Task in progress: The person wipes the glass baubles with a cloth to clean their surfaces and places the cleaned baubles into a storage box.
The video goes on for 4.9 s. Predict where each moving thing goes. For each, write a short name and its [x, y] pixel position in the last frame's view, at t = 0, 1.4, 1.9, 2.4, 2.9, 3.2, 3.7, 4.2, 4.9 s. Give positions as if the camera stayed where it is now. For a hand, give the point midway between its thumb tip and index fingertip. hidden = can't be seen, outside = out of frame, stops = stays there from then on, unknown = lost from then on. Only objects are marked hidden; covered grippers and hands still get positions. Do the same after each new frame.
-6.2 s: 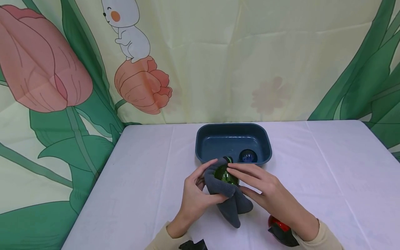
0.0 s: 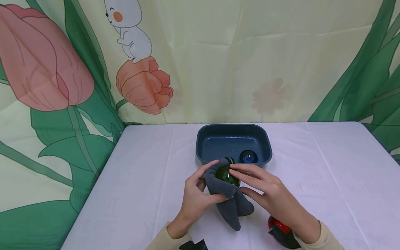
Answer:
dark gray cloth: [229, 196] [230, 196] [230, 196] [230, 196] [232, 197] [230, 195] [231, 196] [229, 198] [216, 191]
green glass ball: [227, 176] [230, 179] [229, 178] [230, 177] [230, 177] [228, 176] [227, 175] [228, 176] [225, 162]
left hand: [226, 177] [228, 179] [228, 179] [228, 178] [228, 177] [227, 178] [225, 175] [225, 176] [213, 176]
right hand: [238, 184] [239, 185] [238, 180] [240, 180] [239, 186] [240, 181] [238, 182] [234, 183] [228, 165]

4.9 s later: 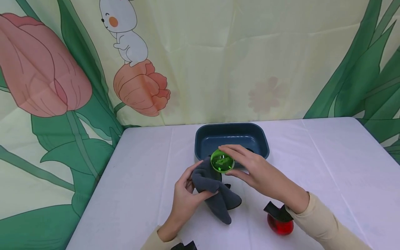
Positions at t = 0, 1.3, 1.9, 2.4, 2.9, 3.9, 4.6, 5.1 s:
dark gray cloth: [214, 189] [213, 193] [214, 194] [216, 194] [217, 195] stops
green glass ball: [222, 160] [228, 148] [228, 151] [228, 152] [210, 155] stops
red glass ball: [281, 224] [281, 224] [281, 224] [281, 224] [281, 224] [281, 224] [280, 220] [267, 207]
left hand: [211, 175] [211, 182] [212, 183] [214, 182] [217, 184] stops
right hand: [226, 164] [228, 148] [229, 151] [230, 150] [242, 160] [268, 217] [272, 229] [260, 215]

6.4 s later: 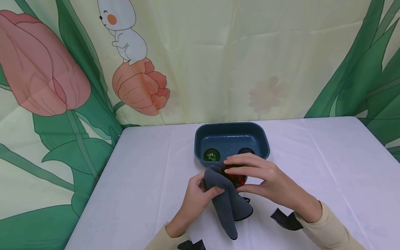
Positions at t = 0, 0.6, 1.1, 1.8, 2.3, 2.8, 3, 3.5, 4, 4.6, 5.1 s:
dark gray cloth: [226, 197] [228, 191] [225, 192] [224, 188] [225, 192] [222, 191] [220, 188] [222, 189] stops
red glass ball: [234, 174] [231, 172] [230, 174] [230, 172] [230, 175] [226, 174] stops
left hand: [227, 180] [231, 176] [228, 175] [228, 174] [229, 177] [224, 175] stops
right hand: [233, 185] [232, 173] [232, 178] [239, 177] [237, 177] [236, 177] [236, 179] [236, 179] [236, 174] [236, 180] [235, 176]

